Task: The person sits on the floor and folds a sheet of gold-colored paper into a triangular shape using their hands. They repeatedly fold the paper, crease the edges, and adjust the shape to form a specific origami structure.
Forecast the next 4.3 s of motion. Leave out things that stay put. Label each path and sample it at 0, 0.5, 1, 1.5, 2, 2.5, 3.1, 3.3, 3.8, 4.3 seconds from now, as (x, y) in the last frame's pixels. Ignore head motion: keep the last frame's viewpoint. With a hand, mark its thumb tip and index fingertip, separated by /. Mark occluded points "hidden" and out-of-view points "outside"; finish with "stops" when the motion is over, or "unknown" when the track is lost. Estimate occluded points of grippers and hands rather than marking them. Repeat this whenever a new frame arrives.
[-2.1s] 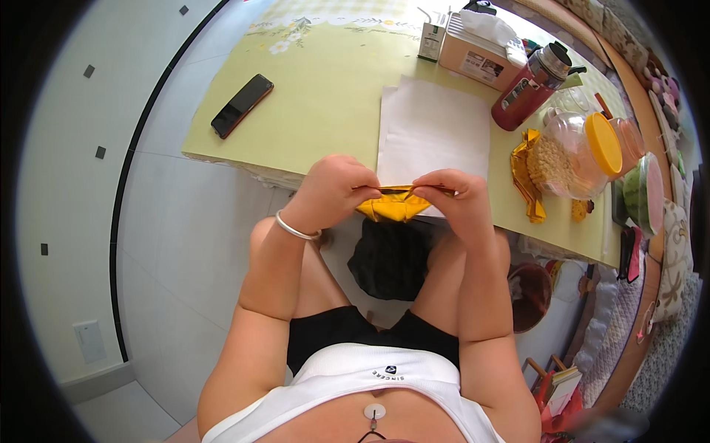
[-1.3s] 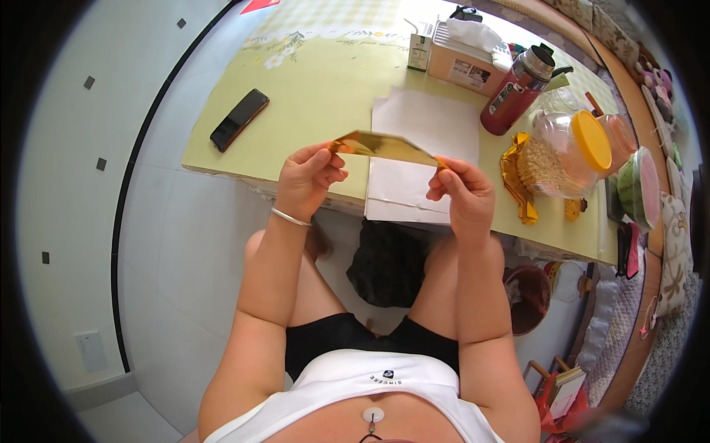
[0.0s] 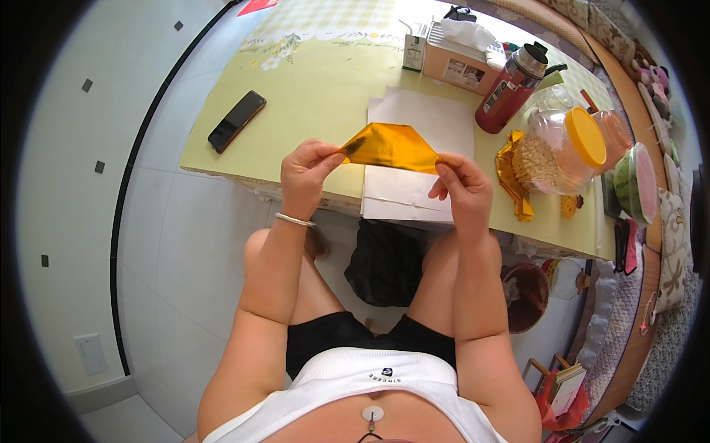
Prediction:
folded gold foil paper: (390, 148) (390, 175) (397, 173) (400, 171) (382, 170) (395, 160) (455, 175) (474, 183) (478, 174) (478, 174)
clear jar with yellow lid: (557, 152) (557, 152) (557, 152) (557, 152) (557, 152) (557, 152) (557, 152) (557, 152) (560, 152) (575, 178)
left hand: (341, 157)/(340, 153) (337, 160)/(341, 152) (347, 153)/(340, 137) (352, 150)/(346, 142) (339, 144)/(333, 136) (353, 140)/(355, 131) (434, 162)/(436, 162) (457, 162)/(460, 164) (464, 154)/(466, 156) (465, 152)/(467, 154)
right hand: (440, 166)/(433, 160) (449, 171)/(445, 157) (448, 166)/(448, 155) (449, 164)/(450, 161) (425, 169)/(426, 160) (442, 166)/(442, 163) (557, 195)/(564, 187) (571, 147)/(607, 128) (561, 138)/(590, 108) (577, 166)/(603, 139)

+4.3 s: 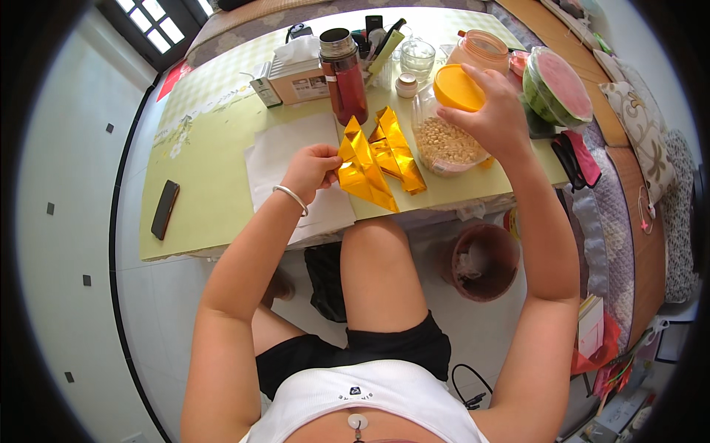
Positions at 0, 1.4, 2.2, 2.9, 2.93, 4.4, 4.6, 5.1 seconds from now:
folded gold foil paper: (362, 169) (405, 162) (395, 152) (398, 150) (398, 150) (385, 156) stops
clear jar with yellow lid: (454, 123) (460, 121) (460, 121) (456, 120) (456, 119) (414, 107) stops
gold foil sheet with white back: (292, 165) (292, 165) (292, 165) (292, 165) (292, 165) (303, 172) (301, 175) (301, 180)
left hand: (339, 157)/(343, 157) (383, 158)/(405, 139) (369, 163)/(395, 153) (372, 163)/(397, 156) (372, 164)/(397, 156) (287, 235)/(280, 201) (269, 223)/(274, 206) (262, 213)/(261, 208)
right hand: (442, 110)/(465, 65) (434, 186)/(434, 173) (430, 189)/(426, 173) (448, 115)/(489, 73) (447, 114)/(487, 72) (328, 221)/(315, 193) (332, 218)/(314, 191) (334, 178)/(340, 175)

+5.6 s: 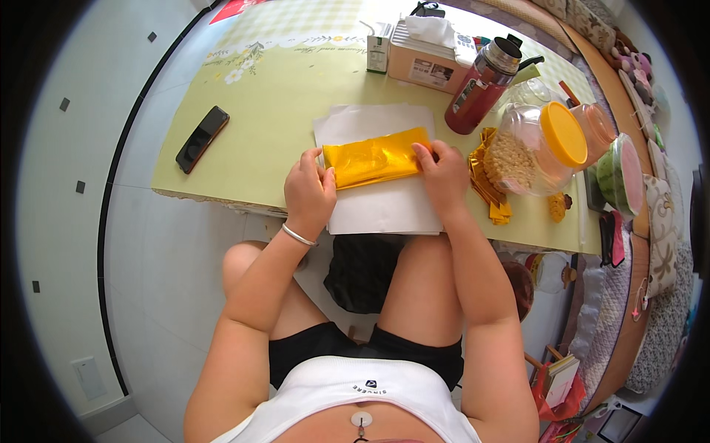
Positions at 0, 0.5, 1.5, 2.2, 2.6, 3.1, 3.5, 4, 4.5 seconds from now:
gold foil sheet with white back: (377, 158) (385, 175) (390, 174) (389, 175) (386, 176) (384, 178) (383, 188) (382, 200) (386, 191)
left hand: (330, 171)/(321, 153) (336, 173)/(329, 153) (349, 172)/(361, 157) (359, 229)/(345, 178) (349, 175)/(347, 147) (342, 166)/(341, 163) (338, 172)/(340, 173) (335, 183)/(327, 188) (342, 185)/(336, 186)
right hand: (416, 146)/(426, 155) (430, 170)/(440, 181) (429, 173)/(441, 184) (411, 242)/(432, 192) (423, 178)/(439, 154) (432, 176)/(431, 166) (436, 185)/(433, 186) (425, 202)/(427, 208) (438, 186)/(434, 190)

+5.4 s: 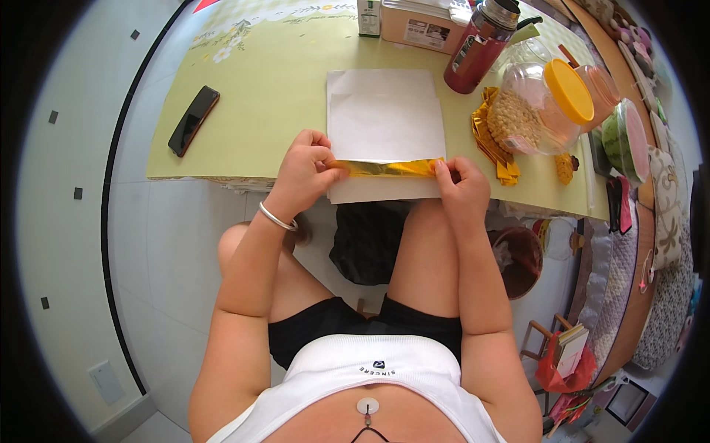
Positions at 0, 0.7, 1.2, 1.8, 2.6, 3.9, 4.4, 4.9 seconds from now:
gold foil sheet with white back: (386, 167) (389, 168) (387, 166) (385, 165) (384, 141) stops
left hand: (343, 171)/(332, 169) (339, 169)/(337, 156) (348, 168)/(378, 166) (399, 218)/(384, 154) (390, 157)/(403, 152) (346, 141)/(334, 149) (364, 148)/(377, 135) (407, 206)/(396, 146)
right hand: (438, 164)/(443, 172) (439, 163)/(447, 171) (394, 192)/(398, 162) (410, 195)/(425, 160) (449, 177)/(439, 145) (421, 127)/(435, 132) (424, 123)/(438, 131) (373, 182)/(377, 136)

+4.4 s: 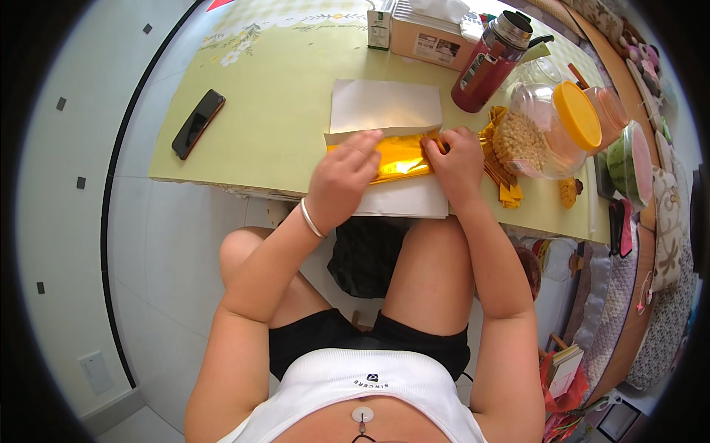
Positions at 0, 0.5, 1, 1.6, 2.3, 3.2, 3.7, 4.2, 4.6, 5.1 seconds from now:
gold foil sheet with white back: (389, 155) (388, 153) (387, 154) (373, 145) (371, 140) (370, 146) (372, 149) (380, 144) stops
left hand: (366, 164)/(379, 152) (406, 225)/(399, 163) (357, 190)/(348, 152) (380, 187)/(375, 185) (383, 167)/(375, 172) (332, 173)/(340, 157) (343, 184)/(355, 168) (359, 179)/(366, 151) (361, 178)/(368, 151) (351, 164)/(359, 153)
right hand: (428, 141)/(441, 149) (373, 199)/(380, 152) (437, 173)/(432, 162) (406, 180)/(412, 179) (373, 229)/(398, 172) (380, 231)/(370, 186) (392, 196)/(386, 178) (405, 184)/(400, 168) (388, 180)/(391, 163) (397, 174)/(395, 155)

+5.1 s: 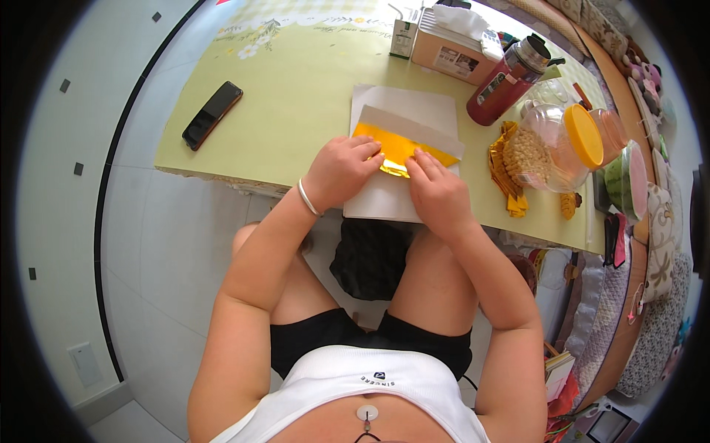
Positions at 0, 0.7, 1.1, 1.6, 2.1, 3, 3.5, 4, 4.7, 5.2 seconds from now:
gold foil sheet with white back: (402, 147) (395, 175) (407, 178) (408, 171) (405, 174) (400, 170) (402, 167) (402, 172) (408, 177) (406, 177)
left hand: (370, 167)/(379, 157) (367, 200)/(378, 195) (378, 201)/(410, 180) (383, 206)/(423, 183) (368, 199)/(392, 184) (368, 168)/(360, 169) (373, 187)/(386, 168) (375, 185)/(371, 173) (386, 189)/(396, 167) (372, 196)/(376, 174)
right hand: (414, 180)/(413, 162) (423, 178)/(419, 167) (436, 176)/(435, 157) (433, 178)/(445, 150) (420, 193)/(415, 184) (396, 184)/(405, 181) (394, 182)/(390, 165) (416, 179)/(415, 156) (428, 186)/(421, 156) (437, 185)/(439, 149)

